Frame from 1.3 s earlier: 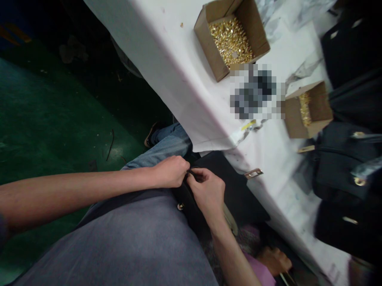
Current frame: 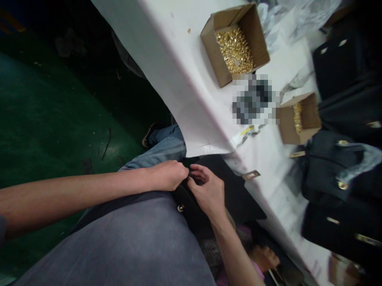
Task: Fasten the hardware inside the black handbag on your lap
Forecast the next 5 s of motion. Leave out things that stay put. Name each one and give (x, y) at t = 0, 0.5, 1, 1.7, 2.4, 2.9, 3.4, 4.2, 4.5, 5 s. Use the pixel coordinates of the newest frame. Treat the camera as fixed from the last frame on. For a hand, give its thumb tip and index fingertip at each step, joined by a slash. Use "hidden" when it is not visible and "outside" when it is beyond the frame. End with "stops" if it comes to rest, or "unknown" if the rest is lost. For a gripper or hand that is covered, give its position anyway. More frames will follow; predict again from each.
black handbag with gold clasp: (218, 195) (215, 195) (218, 196) (242, 179) hidden hidden (236, 239) (211, 228) (211, 223) (215, 221)
right hand: (190, 177)/(192, 166) (186, 174)/(186, 167) (191, 174)/(191, 164) (209, 162)/(209, 158) outside unknown

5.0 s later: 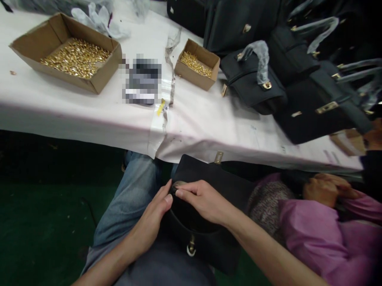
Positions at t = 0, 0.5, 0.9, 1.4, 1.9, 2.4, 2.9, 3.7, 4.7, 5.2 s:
black handbag with gold clasp: (206, 214) (205, 211) (204, 214) (202, 212) (202, 212) (202, 212) (201, 214) (206, 215) (205, 219) (204, 224)
left hand: (169, 196)/(171, 181) (168, 195)/(169, 181) (169, 194)/(173, 183) (161, 193)/(154, 204) (158, 192)/(154, 197) (158, 192)/(155, 199) (159, 194)/(153, 203) (166, 199)/(174, 187) (165, 207)/(178, 192) (168, 199)/(180, 190)
right hand: (177, 192)/(177, 206) (172, 191)/(169, 197) (171, 190)/(169, 197) (167, 192)/(164, 194) (169, 193)/(164, 194) (169, 194)/(163, 192) (167, 193)/(162, 191) (176, 197)/(164, 197) (171, 197)/(163, 195) (171, 197)/(167, 200)

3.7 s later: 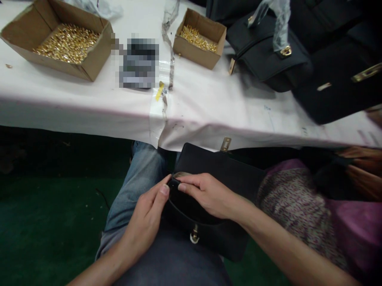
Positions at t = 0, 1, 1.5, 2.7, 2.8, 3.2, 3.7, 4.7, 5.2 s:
black handbag with gold clasp: (213, 202) (211, 206) (211, 211) (208, 206) (207, 207) (208, 207) (210, 211) (206, 207) (205, 210)
left hand: (169, 186)/(177, 175) (169, 194)/(182, 179) (171, 187)/(184, 178) (171, 194)/(175, 177) (171, 193)/(176, 176) (167, 191)/(175, 176) (173, 191)/(182, 181) (167, 189)/(171, 196) (167, 190)/(172, 198)
right hand: (180, 185)/(168, 185) (175, 185)/(167, 183) (175, 185)/(172, 188) (176, 187)/(175, 179) (178, 186)/(177, 180) (178, 189)/(174, 182) (177, 188)/(177, 181) (173, 191)/(171, 176) (175, 191)/(171, 181)

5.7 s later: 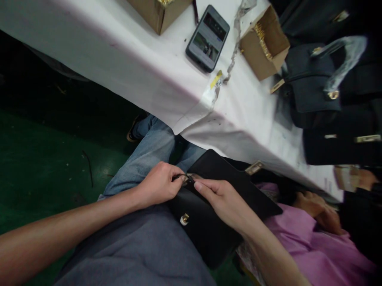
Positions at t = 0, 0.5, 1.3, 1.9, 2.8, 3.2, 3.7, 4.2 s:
left hand: (185, 178)/(187, 187) (183, 177)/(183, 188) (182, 180)/(181, 190) (184, 181)/(187, 186) (184, 183)/(186, 187) (187, 186)/(188, 191) (187, 186)/(185, 195) (185, 183)/(184, 193)
right hand: (197, 184)/(188, 190) (189, 182)/(186, 178) (187, 182)/(183, 186) (190, 185)/(186, 182) (189, 186)/(185, 187) (191, 187)/(187, 191) (193, 186)/(188, 184) (192, 181)/(189, 179)

